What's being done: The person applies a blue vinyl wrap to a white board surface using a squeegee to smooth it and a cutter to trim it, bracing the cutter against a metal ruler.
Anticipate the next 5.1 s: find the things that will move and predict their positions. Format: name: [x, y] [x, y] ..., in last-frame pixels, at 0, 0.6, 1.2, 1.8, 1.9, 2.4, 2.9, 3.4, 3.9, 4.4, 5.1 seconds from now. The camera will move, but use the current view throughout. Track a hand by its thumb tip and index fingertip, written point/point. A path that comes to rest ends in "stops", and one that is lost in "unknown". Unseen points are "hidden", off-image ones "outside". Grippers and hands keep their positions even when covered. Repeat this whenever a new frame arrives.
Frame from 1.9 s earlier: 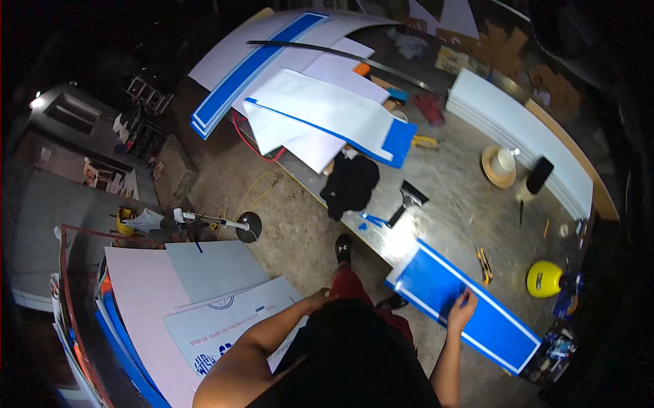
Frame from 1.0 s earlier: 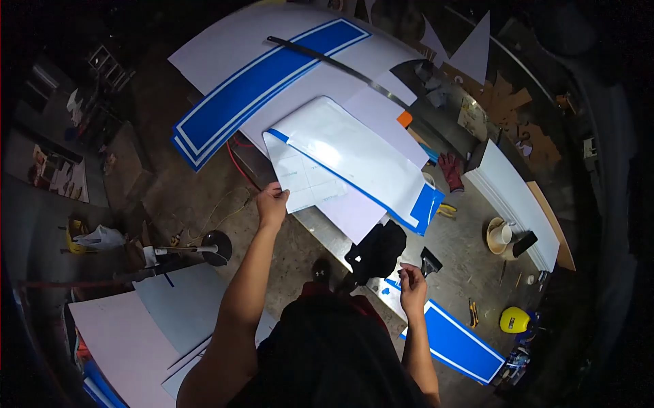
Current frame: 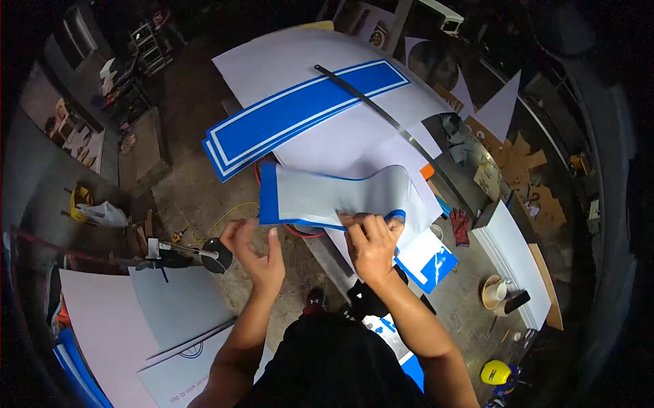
white backing sheet with blue vinyl remnants: [353, 199] [350, 214] [360, 230] [358, 221] [359, 223] [351, 220] [333, 218] [342, 240] [370, 238] [418, 242] [425, 255]
left hand: [280, 232]/[272, 223] [294, 209]/[277, 191] [320, 196]/[322, 192] [291, 185]/[297, 179] [285, 183]/[290, 177] [281, 182]/[287, 176] [239, 192]/[242, 184] [247, 207]/[239, 197] [377, 226]/[375, 215] [474, 253]/[483, 227] [502, 251]/[500, 245]
right hand: [351, 233]/[346, 221] [337, 254]/[330, 226] [346, 193]/[333, 177] [391, 171]/[393, 152] [397, 164]/[395, 147] [355, 168]/[353, 156] [391, 202]/[392, 195] [402, 274]/[396, 275] [438, 268]/[442, 270] [491, 262]/[489, 262] [515, 265]/[523, 261]

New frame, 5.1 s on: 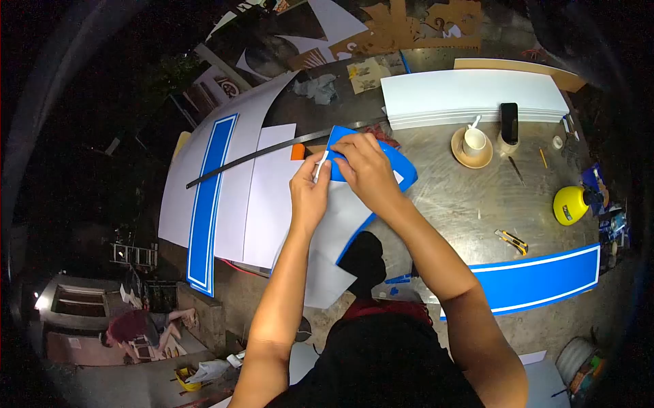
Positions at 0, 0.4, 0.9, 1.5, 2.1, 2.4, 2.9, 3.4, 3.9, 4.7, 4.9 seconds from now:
white backing sheet with blue vinyl remnants: [342, 212] [354, 221] [361, 216] [366, 212] [374, 207] [351, 189] [344, 186] [348, 288] stops
narrow blue vinyl strip: hidden hidden hidden hidden [382, 148] [433, 117] [525, 161] [442, 237] [387, 290] [416, 315] [445, 310]
left hand: [328, 164]/[329, 158] [344, 161]/[344, 153] [357, 165]/[356, 155] [356, 166]/[354, 153] [362, 166]/[359, 151] [320, 133]/[318, 123] [335, 108]/[328, 98] [399, 264]/[392, 244] [389, 297]/[387, 286] [411, 317]/[418, 315] [440, 311]/[446, 309]
right hand: [341, 162]/[338, 150] [354, 161]/[354, 146] [368, 162]/[371, 152] [369, 159]/[369, 150] [380, 151]/[383, 143] [464, 107]/[462, 105] [541, 155]/[540, 154] [457, 229]/[456, 227] [401, 285]/[400, 285] [440, 312]/[438, 309] [454, 302]/[453, 301]

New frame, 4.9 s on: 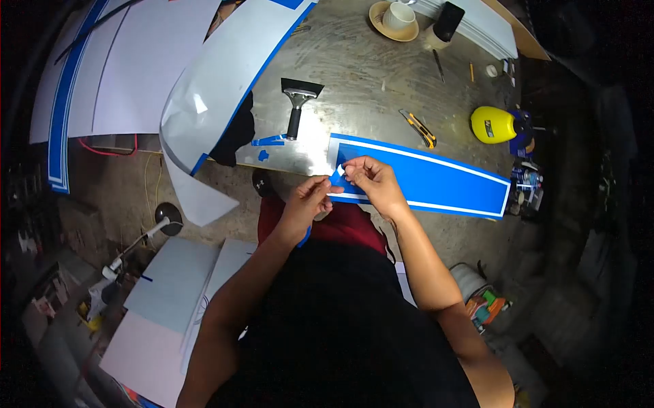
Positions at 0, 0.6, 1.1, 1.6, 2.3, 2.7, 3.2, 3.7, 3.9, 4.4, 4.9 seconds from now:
narrow blue vinyl strip: [333, 181] [340, 170] [331, 157] [329, 156] [321, 151] [323, 159] [328, 158] stops
left hand: [327, 181]/[335, 179] [344, 183]/[343, 186] [330, 174]/[326, 173] [327, 174]/[324, 174] [311, 160]/[311, 159] [318, 163]/[313, 157] [324, 173]/[318, 167] [326, 174]/[322, 171] stops
right hand: [347, 170]/[345, 169] [351, 156]/[351, 153] [336, 136]/[337, 134] [336, 134]/[337, 135] [342, 139]/[342, 137] [326, 146]/[326, 156] [335, 138]/[335, 135] stops

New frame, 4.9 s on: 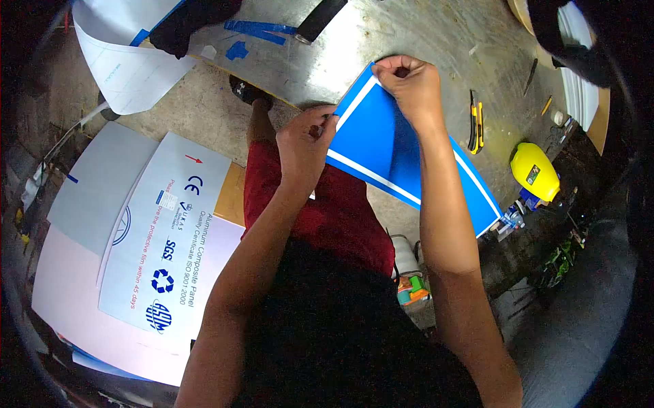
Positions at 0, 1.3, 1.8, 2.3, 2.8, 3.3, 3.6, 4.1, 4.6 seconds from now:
right hand: [377, 70]/[379, 71] [375, 69]/[380, 66] [378, 62]/[382, 63] [372, 62]/[379, 64] [372, 62]/[380, 64] [371, 64]/[385, 68] [363, 77]/[384, 77] [370, 72]/[385, 74] [370, 71]/[385, 73]

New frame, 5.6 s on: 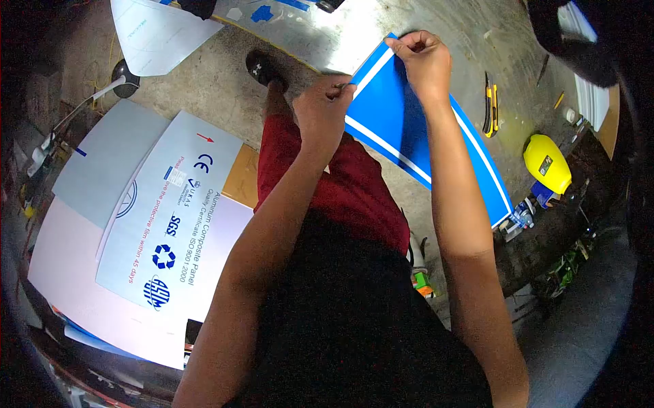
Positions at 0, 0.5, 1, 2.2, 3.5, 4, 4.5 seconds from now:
left hand: [352, 89]/[347, 82] [353, 89]/[347, 82] [352, 87]/[348, 81] [353, 87]/[346, 82] [331, 111]/[327, 104] stops
right hand: [388, 43]/[403, 46] [383, 48]/[400, 49] [377, 53]/[394, 52] [366, 71]/[386, 66] [356, 80]/[380, 73] [352, 87]/[375, 84] [347, 93]/[371, 89]

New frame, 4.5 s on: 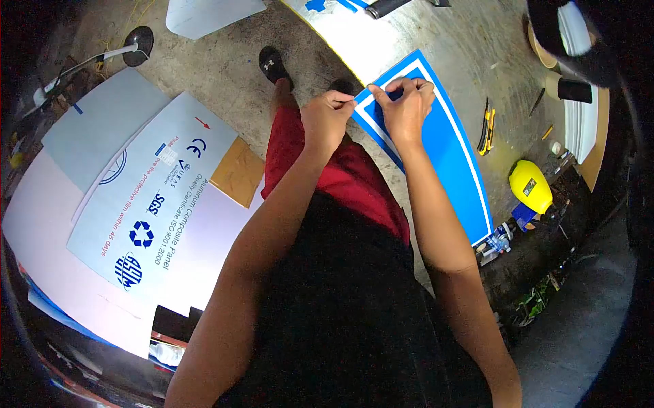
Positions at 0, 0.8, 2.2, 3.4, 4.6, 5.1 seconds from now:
yellow and black utility cutter: [486, 129] [486, 129] [486, 129] [490, 116] [368, 123] [366, 122]
right hand: [371, 92]/[392, 93] [362, 101]/[380, 101] [356, 107]/[375, 104] [484, 119]/[496, 118] [377, 139]/[371, 113] [376, 139]/[370, 114]

